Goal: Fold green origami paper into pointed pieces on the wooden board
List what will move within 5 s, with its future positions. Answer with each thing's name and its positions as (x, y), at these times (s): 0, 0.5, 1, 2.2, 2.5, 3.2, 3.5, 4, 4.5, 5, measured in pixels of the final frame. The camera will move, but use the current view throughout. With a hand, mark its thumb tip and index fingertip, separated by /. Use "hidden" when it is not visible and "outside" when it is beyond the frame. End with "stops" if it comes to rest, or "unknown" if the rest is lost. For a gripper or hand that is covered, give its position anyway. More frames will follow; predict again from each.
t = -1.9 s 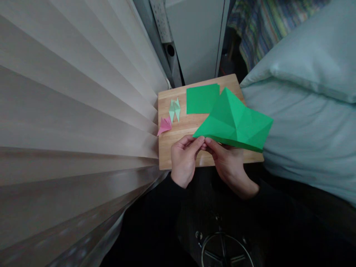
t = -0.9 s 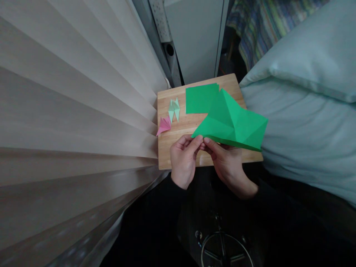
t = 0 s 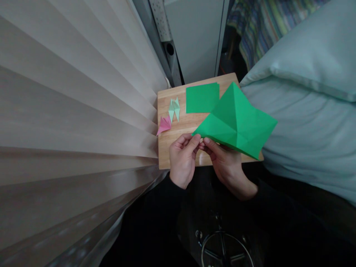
creased green origami paper: (236, 125) (231, 128) (234, 128) (238, 127) (235, 129) (233, 128) (233, 127) (235, 127) (228, 125) (223, 125)

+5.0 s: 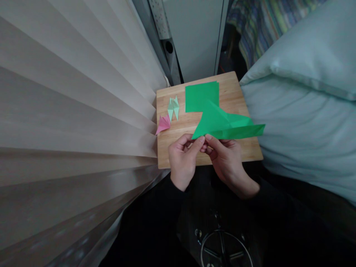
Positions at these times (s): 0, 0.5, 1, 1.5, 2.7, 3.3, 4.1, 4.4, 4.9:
creased green origami paper: (224, 125) (219, 123) (218, 123) (213, 121) (218, 122) (216, 123) (215, 161) (216, 161) (215, 157)
left hand: (207, 138)/(204, 140) (205, 136)/(202, 138) (209, 138)/(195, 125) (205, 136)/(202, 131) (209, 138)/(203, 131) (195, 132)/(193, 131) (199, 135)/(197, 139) (199, 136)/(197, 138) (199, 135)/(196, 136)
right hand: (205, 135)/(207, 139) (206, 134)/(208, 140) (206, 134)/(208, 140) (209, 133)/(211, 138) (208, 134)/(213, 138) (205, 135)/(206, 145) (202, 148)/(203, 153) (202, 146)/(204, 151) (203, 145)/(207, 151)

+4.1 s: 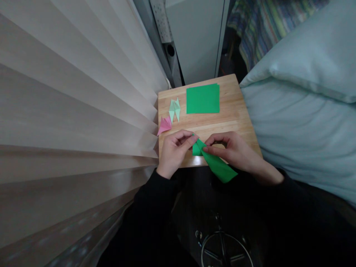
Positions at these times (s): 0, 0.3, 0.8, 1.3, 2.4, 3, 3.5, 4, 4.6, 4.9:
creased green origami paper: (215, 161) (215, 161) (215, 157) (215, 157) (218, 164) (214, 165) (212, 165) (207, 165) (195, 145) (199, 144)
left hand: (200, 136)/(198, 139) (200, 137)/(197, 139) (199, 136)/(196, 136) (199, 137)/(197, 140) (208, 140)/(203, 142) (204, 137)/(200, 142) (205, 140)/(200, 147) (202, 135)/(197, 146) (188, 132)/(186, 138) (194, 134)/(189, 128)
right hand: (203, 149)/(203, 153) (202, 147)/(204, 151) (203, 145)/(207, 151) (205, 147)/(209, 152) (203, 145)/(206, 149) (198, 148)/(204, 152) (197, 152)/(203, 155) (195, 161)/(204, 163) (208, 135)/(206, 130) (203, 148)/(204, 140)

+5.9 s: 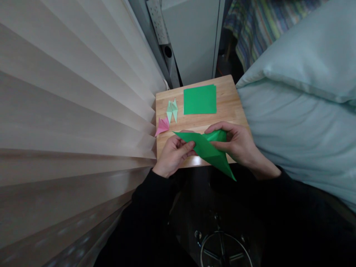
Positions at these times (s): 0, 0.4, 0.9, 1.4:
left hand: (197, 142)/(195, 137) (201, 146)/(198, 141) (189, 132)/(192, 125) (192, 143)/(196, 135)
right hand: (205, 146)/(207, 134) (205, 143)/(204, 143) (204, 139)/(203, 144) (211, 139)/(204, 141)

